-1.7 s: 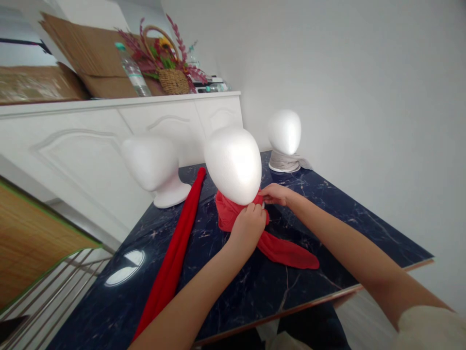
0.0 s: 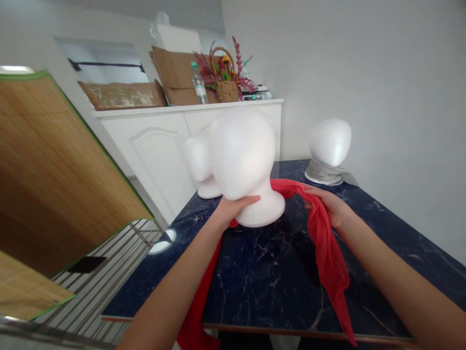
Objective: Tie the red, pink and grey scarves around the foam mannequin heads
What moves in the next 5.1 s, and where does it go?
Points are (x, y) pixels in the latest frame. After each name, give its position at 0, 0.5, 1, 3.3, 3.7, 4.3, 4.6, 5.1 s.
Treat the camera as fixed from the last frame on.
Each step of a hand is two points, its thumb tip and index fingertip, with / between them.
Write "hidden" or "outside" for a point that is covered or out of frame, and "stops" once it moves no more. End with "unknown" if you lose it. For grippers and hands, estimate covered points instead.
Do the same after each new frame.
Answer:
white foam mannequin head: (245, 163) (166, 182) (173, 192) stops
pink scarf: (317, 216) (308, 205) (309, 208) hidden hidden (216, 205) stops
left hand: (258, 198)/(250, 182) (184, 211)/(176, 199) (190, 216)/(182, 208) unknown

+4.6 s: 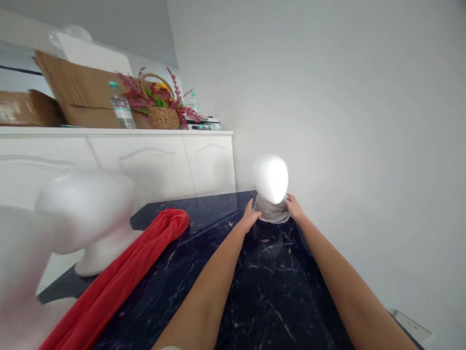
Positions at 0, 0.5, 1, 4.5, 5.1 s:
white foam mannequin head: (272, 185) (269, 184) (210, 210) (185, 232) (185, 232)
grey scarf: (272, 211) (270, 215) (235, 266) (210, 292) (207, 298)
left hand: (260, 217)/(252, 200) (259, 218)/(256, 196) (196, 281)/(201, 233) (91, 331)/outside outside/(140, 321)
right hand: (284, 203)/(282, 195) (276, 202)/(271, 197) (235, 253)/(227, 235) (243, 230)/(239, 230) (224, 264)/(228, 262)

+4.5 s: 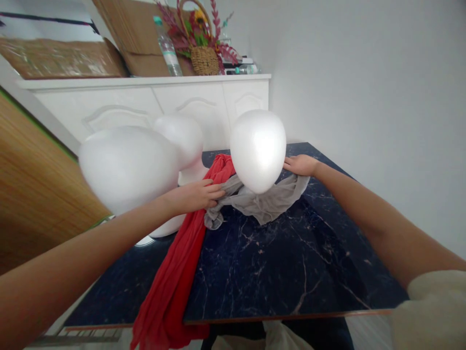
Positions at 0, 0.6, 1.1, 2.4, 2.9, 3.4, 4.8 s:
white foam mannequin head: (258, 156) (258, 156) (258, 156) hidden (217, 132) outside (10, 270)
grey scarf: (262, 204) (263, 204) (262, 208) (300, 213) (306, 210) (288, 197) (297, 191)
left hand: (211, 201)/(214, 210) (228, 213)/(231, 204) (223, 205)/(230, 203) unknown
right hand: (288, 166)/(284, 167) (279, 182)/(280, 183) (272, 212)/(270, 211) (277, 183)/(269, 170) (278, 183)/(273, 178) (279, 183)/(274, 180) (235, 199)/(233, 195)

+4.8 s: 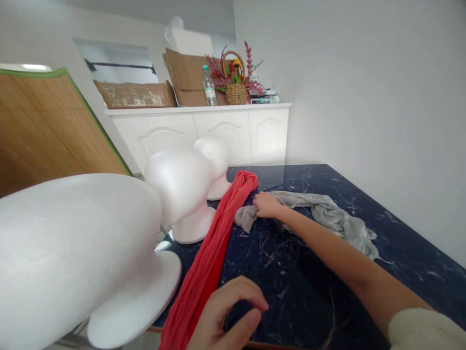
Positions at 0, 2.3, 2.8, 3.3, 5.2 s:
white foam mannequin head: (80, 258) (80, 258) (80, 258) (102, 251) (310, 192)
grey scarf: (320, 212) (212, 264) stops

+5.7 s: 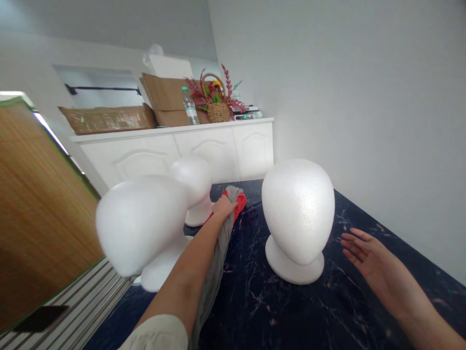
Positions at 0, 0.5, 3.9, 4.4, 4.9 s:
grey scarf: (203, 277) (212, 251) (382, 307) (384, 225) (331, 158)

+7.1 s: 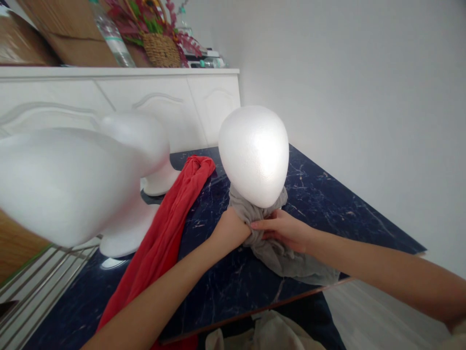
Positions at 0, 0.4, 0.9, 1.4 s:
grey scarf: (266, 238) (259, 221) (238, 220) (245, 250)
right hand: (250, 228)/(245, 217) (276, 215)/(274, 216) (288, 203)/(285, 202) (287, 208)/(287, 204)

